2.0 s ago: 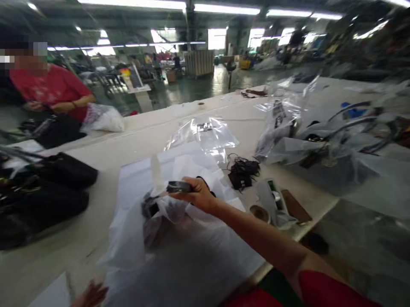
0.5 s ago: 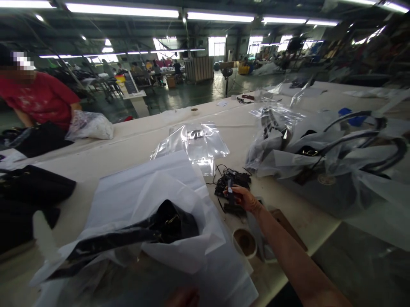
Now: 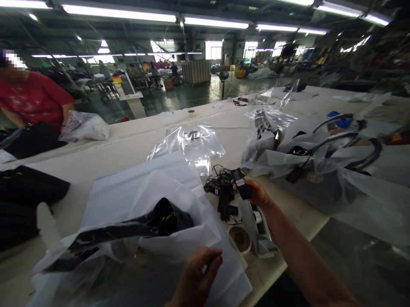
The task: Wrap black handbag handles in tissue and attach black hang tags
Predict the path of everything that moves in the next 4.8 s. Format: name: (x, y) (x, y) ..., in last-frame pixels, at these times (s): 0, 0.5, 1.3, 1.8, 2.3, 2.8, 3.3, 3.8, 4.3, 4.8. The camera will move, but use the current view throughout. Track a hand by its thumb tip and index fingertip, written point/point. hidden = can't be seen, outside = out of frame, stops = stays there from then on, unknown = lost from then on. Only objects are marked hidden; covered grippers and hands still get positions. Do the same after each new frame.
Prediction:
black hang tag with string: (242, 184) (240, 200) (234, 214) (251, 181) (244, 191) (239, 201) (242, 205) (252, 200) (233, 212) (211, 221)
black hang tag with string: hidden hidden (217, 217) (208, 226) (210, 219) (212, 218) (199, 208) (223, 191) hidden hidden
left hand: (218, 258)/(222, 257) (209, 233)/(210, 219) (211, 220)/(216, 212) (210, 214)/(210, 217) (211, 199)/(211, 202) (208, 192)/(209, 195) (194, 184)/(196, 186) (222, 186)/(220, 173) (213, 204)/(214, 200) (184, 222)/(189, 219)
right hand: (239, 179)/(232, 184) (240, 195)/(227, 197) (238, 211)/(219, 212) (259, 175)/(237, 179) (242, 185)/(230, 190) (230, 195)/(227, 200) (234, 197)/(229, 201) (250, 192)/(242, 196) (227, 205)/(222, 207) (208, 218)/(204, 220)

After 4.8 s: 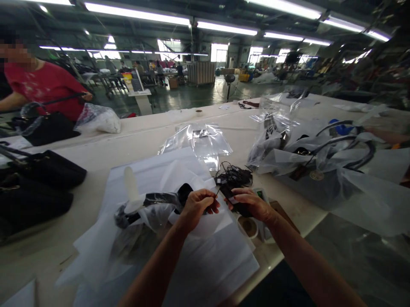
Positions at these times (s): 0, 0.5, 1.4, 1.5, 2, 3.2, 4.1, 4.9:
black hang tag with string: (236, 200) (229, 208) (221, 221) (220, 223) (215, 281) (141, 253) (146, 249) (143, 253)
left hand: (214, 200)/(216, 199) (211, 210)/(212, 208) (201, 216)/(201, 221) (200, 218)/(200, 221) (153, 254)/(156, 259) (126, 264)/(143, 246) (130, 223)/(133, 227) (131, 224)/(132, 228)
right hand: (234, 198)/(229, 200) (229, 207)/(222, 207) (221, 220)/(213, 221) (221, 222)/(212, 221) (207, 297)/(202, 286) (133, 234)/(136, 239) (135, 223)/(132, 228) (136, 228)/(131, 236)

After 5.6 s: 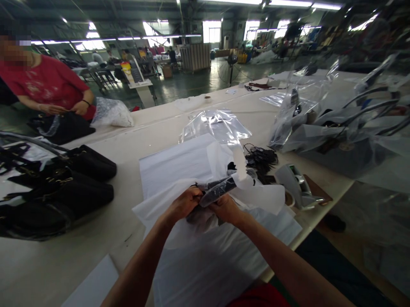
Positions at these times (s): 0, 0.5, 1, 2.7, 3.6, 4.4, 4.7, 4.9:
black hang tag with string: (221, 220) (215, 218) (212, 218) (211, 214) (227, 225) (223, 251) (219, 224) (212, 217)
left hand: (201, 200)/(203, 204) (202, 202)/(206, 198) (203, 200)/(206, 197) (201, 195)/(206, 196) (191, 215)/(191, 219) (207, 234)/(208, 233) (207, 240)/(201, 242) (208, 251)/(202, 250)
right hand: (206, 202)/(204, 208) (203, 205)/(197, 199) (205, 202)/(200, 195) (204, 198)/(201, 194) (213, 213)/(214, 205) (223, 254)/(212, 243) (219, 236)/(212, 228) (212, 225)/(209, 219)

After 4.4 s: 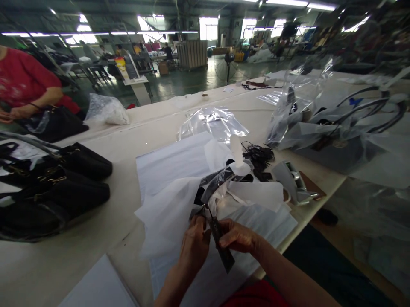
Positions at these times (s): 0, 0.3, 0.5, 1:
black hang tag with string: (222, 246) (218, 220) (211, 213) (208, 207)
left hand: (206, 230)/(207, 229) (207, 235)/(201, 238) (208, 246)/(202, 245) (212, 243)/(209, 222)
right hand: (222, 248)/(211, 239) (219, 231)/(211, 224) (211, 221)/(209, 215) (211, 211)/(206, 224)

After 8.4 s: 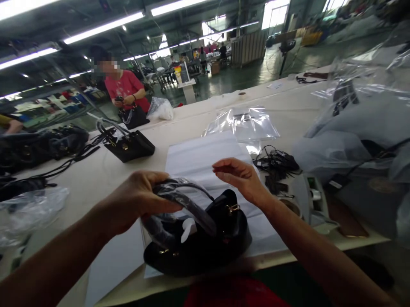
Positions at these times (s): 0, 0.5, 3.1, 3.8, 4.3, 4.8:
black handbag with gold hardware: (199, 239) (168, 205) (123, 198) (136, 203) (143, 203) (126, 205)
white serrated handle tie strip: hidden hidden (92, 182) (153, 171) (157, 168) (140, 174)
left hand: (185, 205)/(180, 197) (159, 166)/(148, 174) (83, 173)/(93, 176) (144, 176)/(152, 153) (152, 169)/(152, 177) (136, 170)/(144, 172)
right hand: (220, 177)/(218, 168) (224, 196)/(223, 199) (135, 179)/(135, 165) (165, 162)/(160, 169) (150, 178)/(157, 190) (134, 171)/(143, 179)

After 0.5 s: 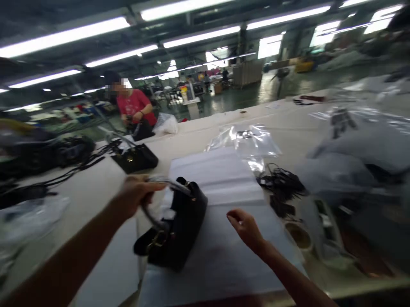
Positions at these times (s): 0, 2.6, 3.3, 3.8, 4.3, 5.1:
black handbag with gold hardware: (174, 226) (126, 214) (141, 222) (148, 222) (131, 224) (153, 218)
white serrated handle tie strip: hidden (98, 196) (161, 188) (164, 185) (148, 190) (151, 174)
left hand: (167, 184)/(157, 192) (90, 186)/(99, 189) (152, 194)/(160, 169) (160, 186)/(159, 194) (145, 187)/(151, 188) (156, 182)/(152, 173)
right hand: (229, 217)/(228, 220) (140, 194)/(142, 180) (173, 180)/(168, 187) (157, 195)/(161, 207) (142, 187)/(149, 196) (148, 171)/(159, 181)

